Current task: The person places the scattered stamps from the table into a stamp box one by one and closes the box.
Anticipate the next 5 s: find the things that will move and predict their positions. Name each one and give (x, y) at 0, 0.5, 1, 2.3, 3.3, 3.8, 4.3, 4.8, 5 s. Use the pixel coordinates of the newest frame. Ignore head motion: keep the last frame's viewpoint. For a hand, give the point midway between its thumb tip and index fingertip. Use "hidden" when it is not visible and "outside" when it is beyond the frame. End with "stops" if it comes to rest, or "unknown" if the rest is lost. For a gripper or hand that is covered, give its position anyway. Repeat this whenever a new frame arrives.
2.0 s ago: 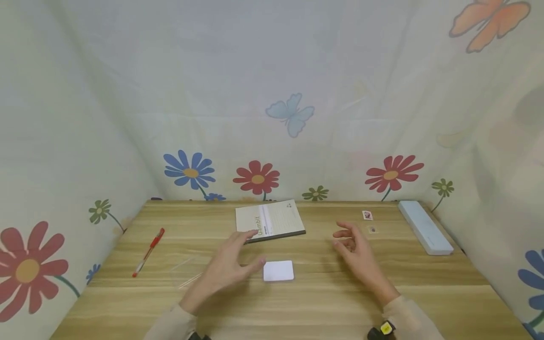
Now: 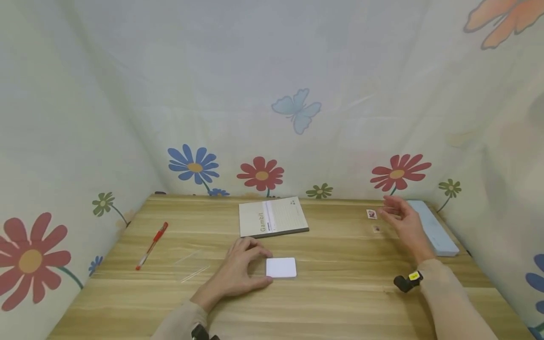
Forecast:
white stamp with red picture: (372, 214) (372, 214) (372, 214) (374, 216) (358, 213) (339, 217) (315, 224) (293, 235) (286, 244)
right hand: (374, 203) (371, 207) (365, 211) (364, 214) (352, 208) (333, 212) (308, 219) (287, 230) (280, 239)

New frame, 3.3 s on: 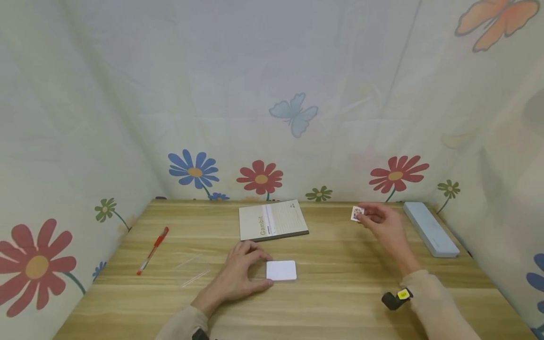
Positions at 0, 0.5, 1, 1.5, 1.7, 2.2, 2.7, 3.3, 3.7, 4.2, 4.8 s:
white stamp with red picture: (357, 214) (338, 218) (313, 225) (292, 237) (285, 246) (278, 262) (276, 269) stops
right hand: (351, 210) (332, 214) (307, 221) (286, 232) (280, 241) (271, 258) (268, 263) (268, 264) (268, 264) (272, 257) (311, 216)

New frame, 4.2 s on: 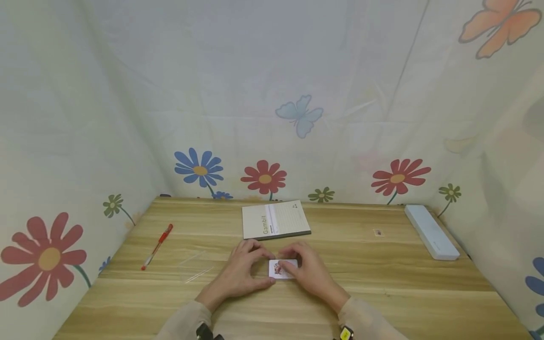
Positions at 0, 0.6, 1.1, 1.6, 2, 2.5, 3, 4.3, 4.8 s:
right hand: (274, 256) (314, 216) (355, 197) (377, 204) (385, 214) (377, 224) (371, 230) (372, 232) (371, 223)

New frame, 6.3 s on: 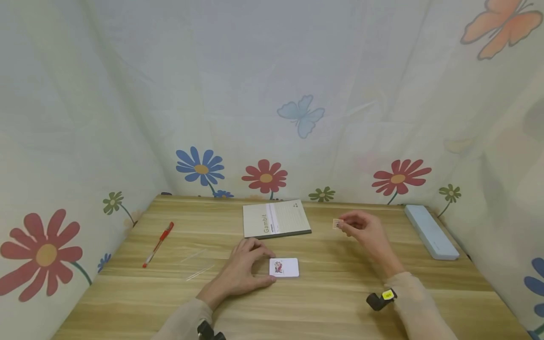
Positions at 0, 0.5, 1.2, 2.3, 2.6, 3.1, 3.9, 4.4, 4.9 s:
tan stamp: (337, 225) (317, 239) (296, 260) (294, 264) stops
left hand: (270, 266) (270, 266) (270, 265) (271, 265) (271, 265) (270, 265) (271, 265) (270, 266) (262, 253)
right hand: (332, 220) (310, 235) (291, 255) (287, 260) (288, 261) (288, 259) (290, 263) stops

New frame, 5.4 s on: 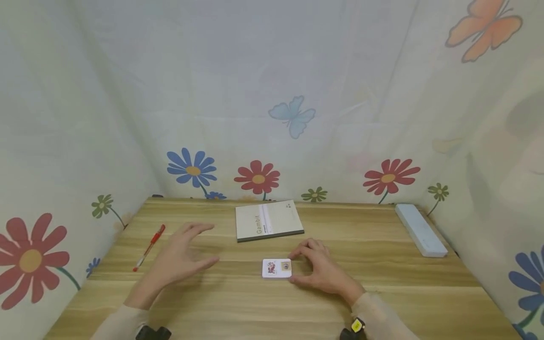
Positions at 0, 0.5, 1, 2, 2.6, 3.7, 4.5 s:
clear plastic box lid: (189, 266) (189, 266) (187, 267) (234, 254) (273, 258) (276, 267) (276, 267)
left hand: (213, 240) (185, 260) (185, 266) (230, 252) (269, 256) (270, 266) (265, 265)

